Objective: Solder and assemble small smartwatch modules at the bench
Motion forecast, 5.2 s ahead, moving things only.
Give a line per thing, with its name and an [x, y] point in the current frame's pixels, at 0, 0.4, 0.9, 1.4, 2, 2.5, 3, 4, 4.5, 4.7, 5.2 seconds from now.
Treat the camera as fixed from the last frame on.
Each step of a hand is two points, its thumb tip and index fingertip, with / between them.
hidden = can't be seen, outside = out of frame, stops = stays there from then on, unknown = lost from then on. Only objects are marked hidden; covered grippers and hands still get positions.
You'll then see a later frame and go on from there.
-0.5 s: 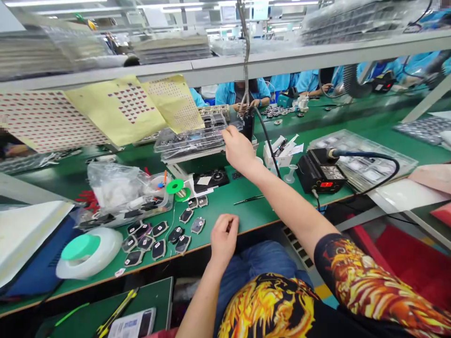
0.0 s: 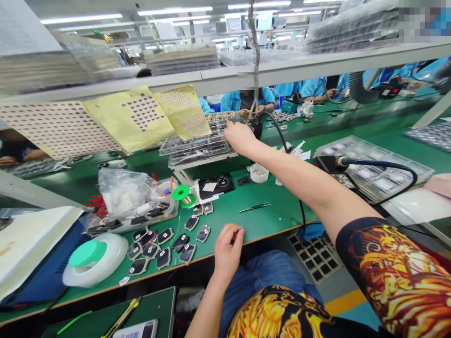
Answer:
clear plastic organizer box lid: [199, 136] [204, 126] [200, 126] [204, 123] [209, 119] [209, 117] [210, 115] [202, 116] [200, 115] [201, 115] [199, 119]
left hand: [242, 231]/[244, 234] [242, 230]/[245, 234] [243, 227]/[245, 232] [211, 169]/[214, 172] [197, 143]/[197, 145] [215, 136]/[213, 139] [215, 135]/[212, 140] [211, 127]/[209, 124] unknown
right hand: [234, 134]/[229, 134] [233, 123]/[227, 121] [230, 132]/[224, 127] [229, 134]/[226, 130] [232, 129]/[229, 126] [231, 126]/[229, 123] [232, 124]/[230, 122] [230, 123]/[229, 119] [228, 123]/[227, 120] [230, 123]/[229, 120] [230, 126]/[230, 122]

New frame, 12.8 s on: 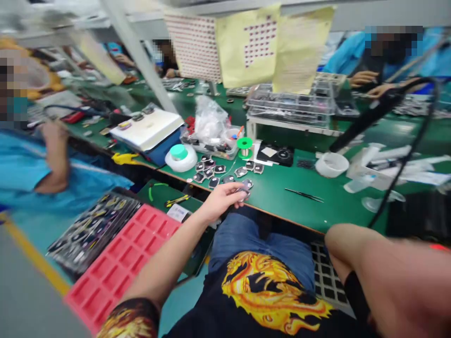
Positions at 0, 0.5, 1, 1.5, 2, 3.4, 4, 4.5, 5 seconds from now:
black smartwatch module: [246, 188] [295, 157] [293, 158] [296, 162] [298, 157] [292, 154] stops
left hand: [246, 197]/[247, 192] [301, 159]/[298, 152] [301, 167]/[297, 151] [304, 169]/[300, 155] [300, 162]/[295, 147] [298, 164]/[292, 145] [295, 161]/[291, 145] stops

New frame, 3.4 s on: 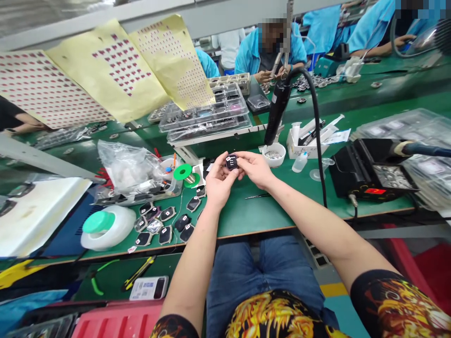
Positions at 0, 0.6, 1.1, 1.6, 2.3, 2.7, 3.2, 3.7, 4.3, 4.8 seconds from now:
left hand: [240, 171]/[228, 153] [236, 169]/[226, 154] [240, 170]/[227, 155] [239, 170]/[226, 155] [239, 171]/[228, 155] [239, 171]/[228, 156] [238, 171]/[229, 155] [240, 171]/[230, 156] [230, 165]/[226, 159] [227, 166]/[226, 159]

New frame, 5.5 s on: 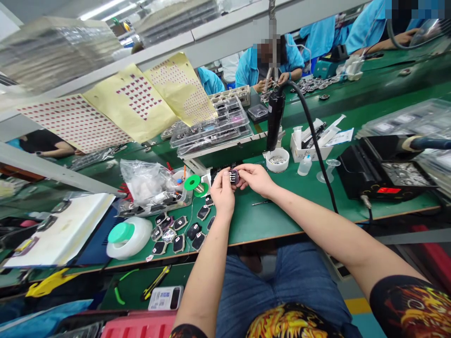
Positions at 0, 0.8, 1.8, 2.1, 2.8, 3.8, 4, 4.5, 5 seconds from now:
left hand: [227, 172]/[230, 169] [243, 178]/[232, 165] stops
right hand: [234, 171]/[233, 173] [239, 178]/[233, 169] [239, 178]/[233, 169] [240, 168]/[236, 169] [239, 181]/[234, 170] [239, 171]/[234, 169] [241, 172]/[234, 169] [238, 177]/[234, 169] [237, 178]/[234, 170]

